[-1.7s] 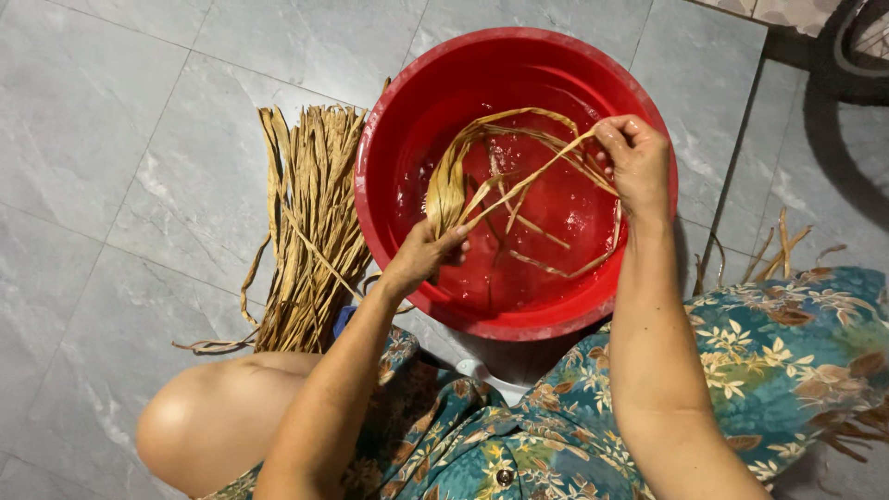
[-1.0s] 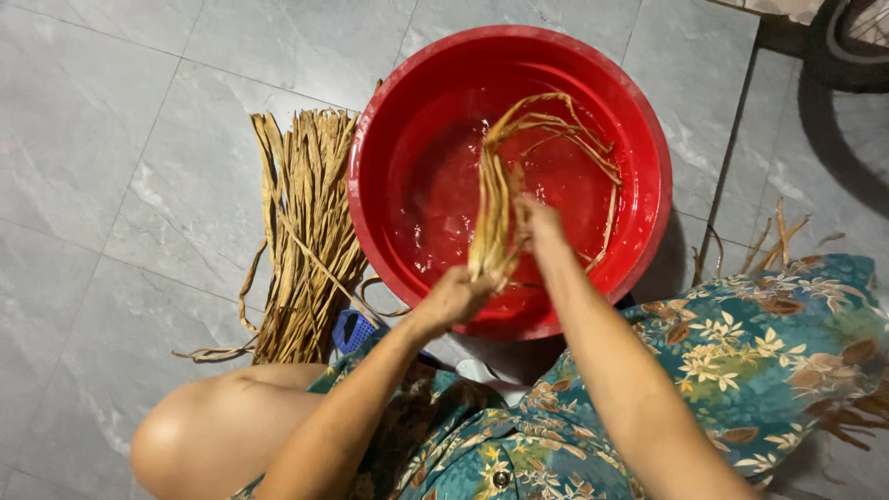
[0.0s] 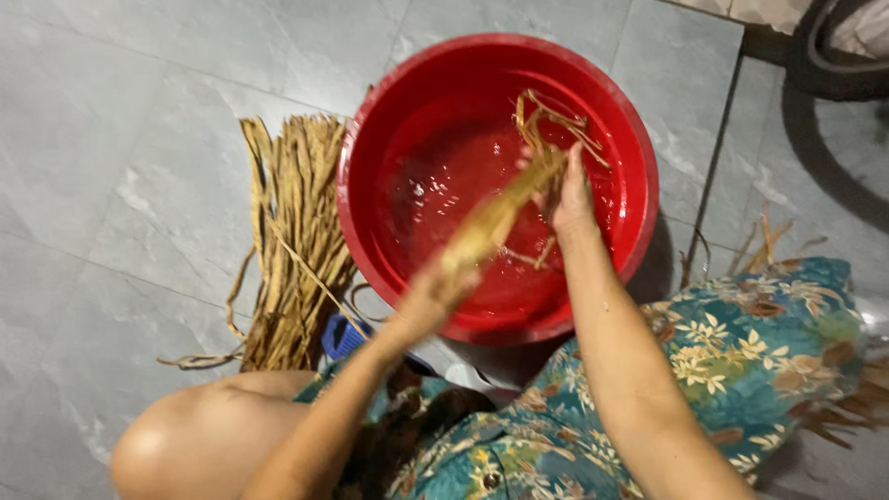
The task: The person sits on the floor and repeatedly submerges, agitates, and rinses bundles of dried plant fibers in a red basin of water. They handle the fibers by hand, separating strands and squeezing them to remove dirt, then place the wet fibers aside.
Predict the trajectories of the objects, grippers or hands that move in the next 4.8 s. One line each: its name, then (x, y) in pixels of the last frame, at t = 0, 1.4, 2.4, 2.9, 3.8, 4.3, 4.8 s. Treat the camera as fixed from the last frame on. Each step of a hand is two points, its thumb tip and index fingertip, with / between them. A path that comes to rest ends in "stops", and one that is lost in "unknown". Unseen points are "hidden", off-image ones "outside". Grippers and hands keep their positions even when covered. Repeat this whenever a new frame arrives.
bundle of dried plant fibers: (521, 187) (449, 177) outside hidden hidden hidden hidden
left hand: (466, 266)/(469, 259) (436, 184)/(442, 181) (425, 182)/(429, 182) (417, 178)/(422, 177) (308, 247)/(263, 250) (319, 253)/(279, 252) (253, 218)/(251, 215)
right hand: (572, 141)/(532, 153) (514, 247)/(514, 244) outside (691, 374)/(696, 368) (571, 215)/(577, 189) (571, 227)/(572, 200) (552, 217)/(549, 190)

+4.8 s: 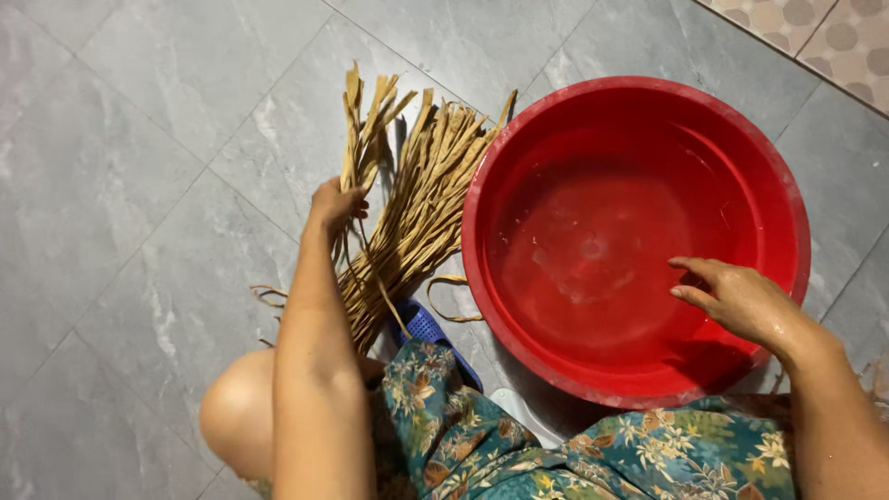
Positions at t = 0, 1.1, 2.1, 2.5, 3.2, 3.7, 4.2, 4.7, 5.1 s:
bundle of dried plant fibers: (356, 174) (664, 165) (616, 188) (615, 207) (606, 208) (610, 221) (590, 207) (602, 200) (593, 215)
left hand: (365, 186)/(362, 182) (673, 232)/(699, 204) (581, 243)/(595, 257) (594, 255)/(610, 268) (598, 253)/(607, 267) (575, 316)/(575, 304) (583, 220)/(611, 233) (594, 229)/(615, 249) (604, 279)/(585, 268)
right hand: (675, 291)/(676, 260) (626, 226)/(656, 201) (570, 251)/(580, 245) (607, 245)/(595, 242) (600, 249)/(595, 242) (595, 252)/(608, 261) (578, 231)/(569, 234) (598, 224)/(585, 226) (641, 231)/(624, 233)

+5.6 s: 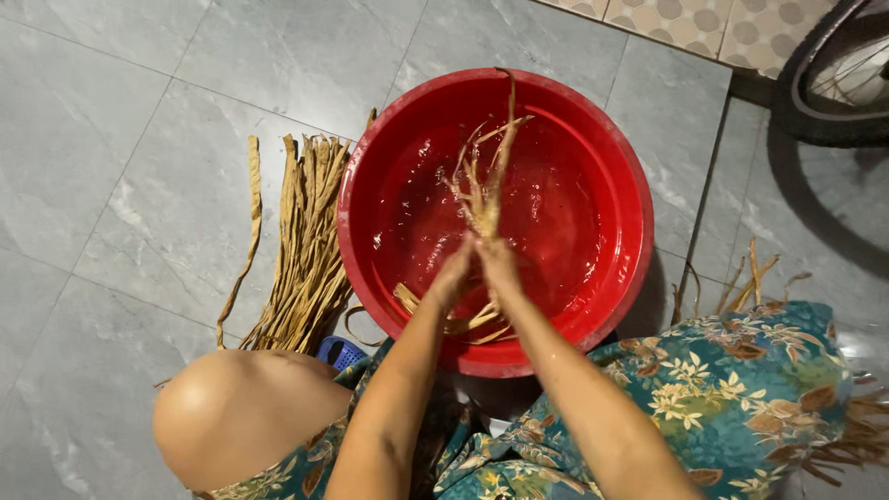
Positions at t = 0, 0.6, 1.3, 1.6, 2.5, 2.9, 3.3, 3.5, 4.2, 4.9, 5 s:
bundle of dried plant fibers: (485, 222) (454, 227) (475, 237) (509, 271) (434, 298) (435, 297) (434, 305) (436, 307) (502, 263) (505, 224) (497, 218)
left hand: (474, 232)/(493, 246) (455, 215)/(482, 215) (485, 241)/(500, 242) (525, 287)/(516, 297) (462, 213)/(494, 219) (483, 229)/(509, 243) (500, 244)/(516, 248) (509, 249)/(519, 258) (460, 190)/(443, 180) (494, 229)/(520, 237) (481, 219)/(509, 232)
right hand: (480, 239)/(476, 238) (462, 236)/(462, 223) (490, 220)/(496, 207) (506, 228)/(502, 235) (479, 223)/(476, 200) (494, 212)/(502, 192) (501, 216)/(493, 218) (512, 209)/(494, 211) (579, 193)/(548, 194) (509, 201)/(517, 188) (495, 217)/(496, 201)

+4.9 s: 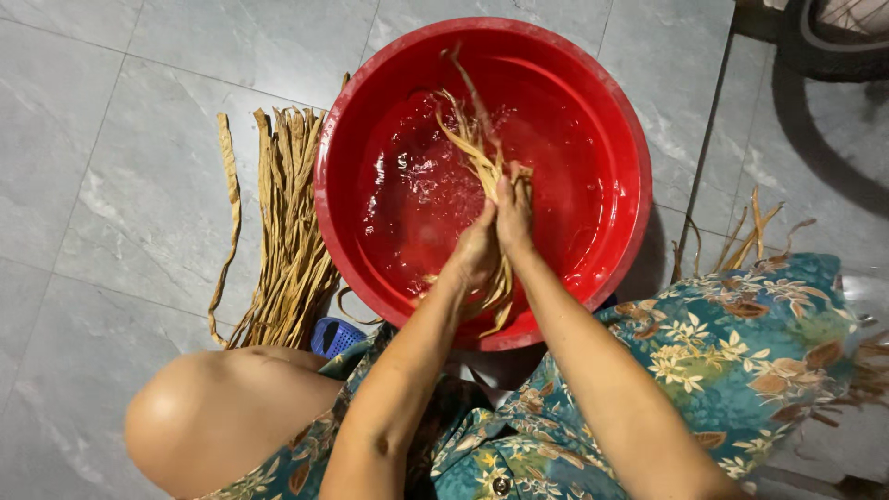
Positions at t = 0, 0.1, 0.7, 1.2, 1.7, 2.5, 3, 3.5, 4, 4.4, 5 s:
bundle of dried plant fibers: (493, 187) (484, 182) (456, 187) (467, 194) (444, 195) (430, 177) (428, 177) (452, 179) (448, 189) (455, 164) (451, 162)
left hand: (483, 193)/(511, 200) (469, 183)/(499, 195) (445, 181)/(480, 186) (473, 173)/(472, 166) (448, 202)/(452, 215) (428, 187)/(459, 199) (436, 192)/(461, 200) (456, 224)/(451, 216) (485, 267)/(485, 275) (471, 209)/(478, 205) (473, 201)/(483, 205)
right hand: (497, 163)/(505, 148) (482, 181)/(483, 164) (454, 193)/(457, 172) (539, 154)/(524, 155) (505, 198)/(499, 221) (438, 207)/(424, 215) (433, 207)/(424, 212) (521, 178)/(519, 185) (475, 242)/(482, 242) (490, 189)/(477, 175) (490, 193)/(482, 183)

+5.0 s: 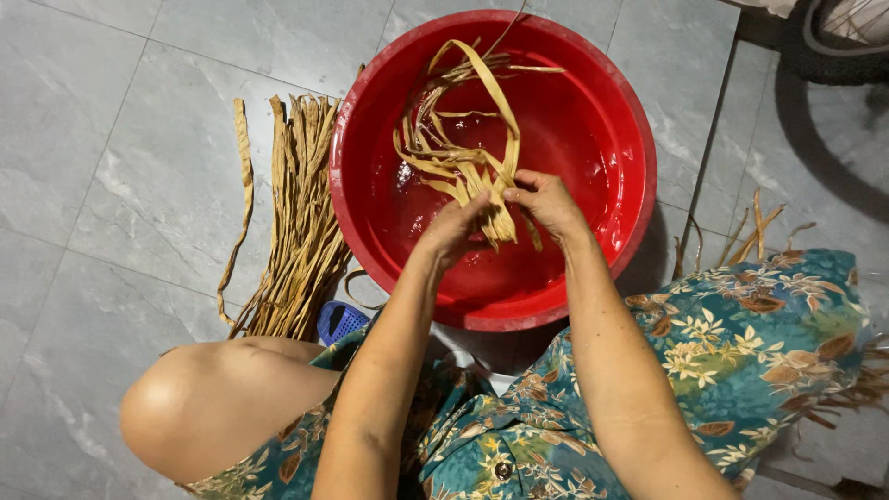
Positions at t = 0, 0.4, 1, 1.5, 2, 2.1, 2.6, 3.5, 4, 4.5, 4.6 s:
bundle of dried plant fibers: (465, 156) (464, 161) (455, 159) (452, 169) (465, 183) (466, 183) (436, 172) (484, 149) (472, 170) (544, 147) (530, 153)
left hand: (484, 196)/(494, 201) (492, 205)/(505, 214) (518, 254)/(519, 252) (485, 216)/(487, 234) (495, 235)/(495, 242) (494, 237)/(494, 244) (456, 216)/(459, 222) (475, 202)/(479, 208) (490, 201)/(495, 203) (448, 143)/(438, 137) (451, 154)/(442, 144)
right hand: (502, 189)/(495, 179) (493, 188)/(487, 182) (458, 226)/(465, 218) (456, 249)/(458, 245) (515, 165)/(525, 120) (505, 181)/(516, 142) (540, 216)/(533, 208) (520, 215)/(520, 213) (479, 260)/(478, 261) (663, 194)/(656, 194) (628, 192)/(628, 194)

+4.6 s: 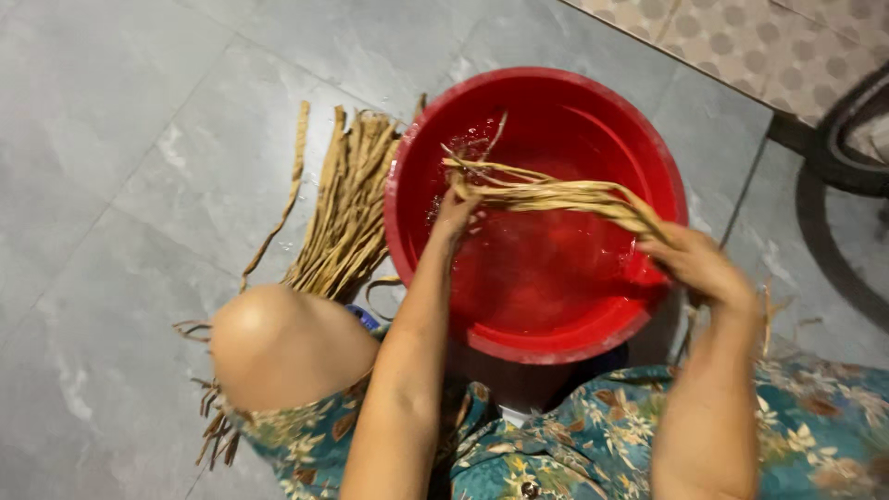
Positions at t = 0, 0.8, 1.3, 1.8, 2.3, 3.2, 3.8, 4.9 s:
bundle of dried plant fibers: (556, 196) (480, 220) (613, 201) (492, 202) (488, 223) (822, 217) outside hidden
left hand: (485, 185)/(477, 176) (487, 214)/(480, 232) (448, 163)/(451, 161) (450, 204)/(449, 218) (525, 222)/(536, 247) (488, 177)/(490, 179) (467, 182)/(481, 180) (282, 186)/(275, 184)
right hand: (638, 244)/(638, 246) (541, 287)/(533, 279) (751, 249)/(747, 232) (533, 272)/(533, 275) (549, 287)/(557, 278) outside outside (730, 220)/(716, 188)

